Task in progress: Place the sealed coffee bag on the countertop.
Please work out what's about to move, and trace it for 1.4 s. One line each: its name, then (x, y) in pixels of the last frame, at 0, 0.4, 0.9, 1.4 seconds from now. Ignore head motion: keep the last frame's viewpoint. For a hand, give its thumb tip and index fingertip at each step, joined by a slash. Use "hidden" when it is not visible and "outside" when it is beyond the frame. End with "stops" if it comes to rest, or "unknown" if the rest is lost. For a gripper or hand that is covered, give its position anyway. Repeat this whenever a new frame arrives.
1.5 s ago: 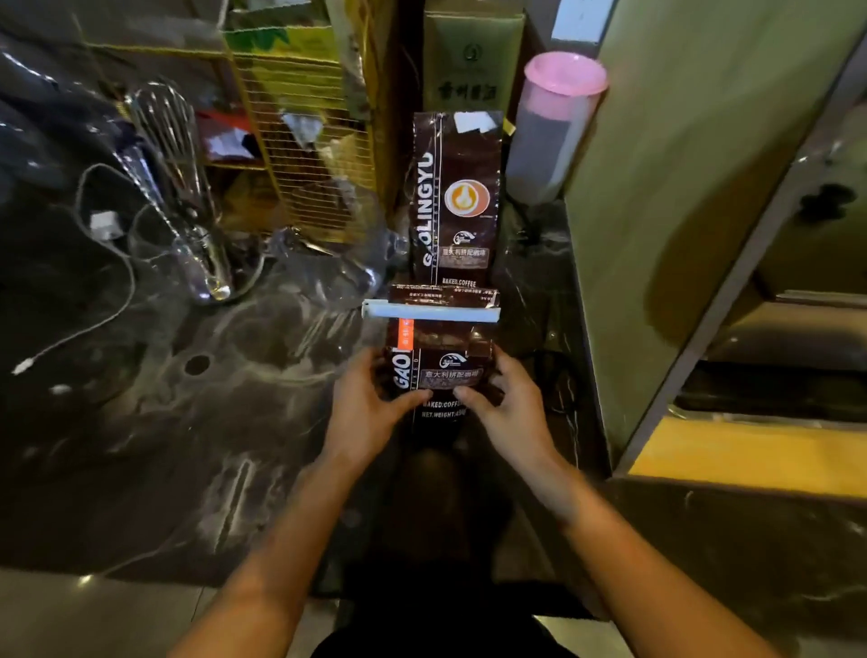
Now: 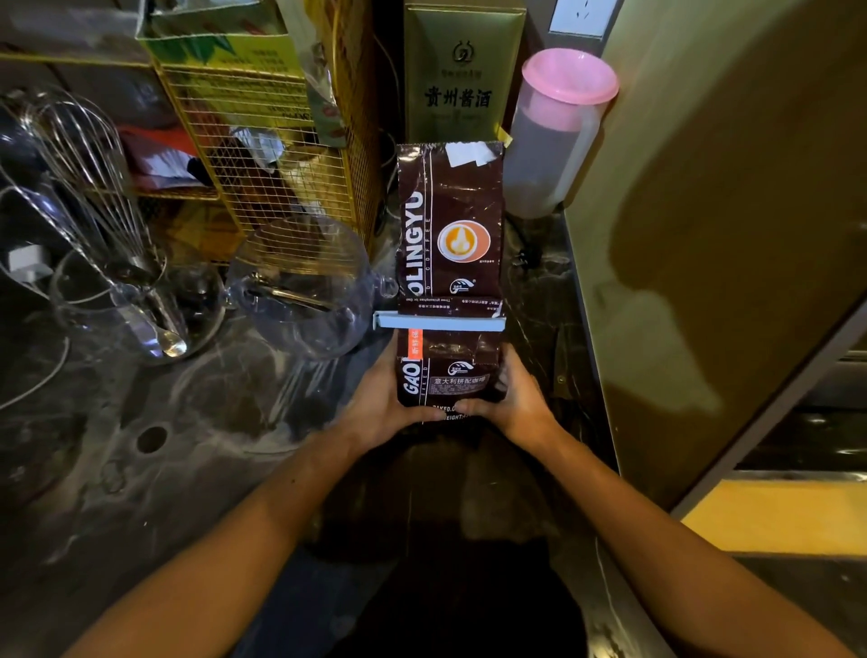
left hand: (439, 417)/(414, 347) (446, 408)/(416, 337) (447, 410)/(421, 346) (437, 394)/(409, 330)
right hand: (454, 411)/(478, 348) (450, 400)/(478, 336) (453, 404)/(480, 334) (461, 389)/(490, 332)

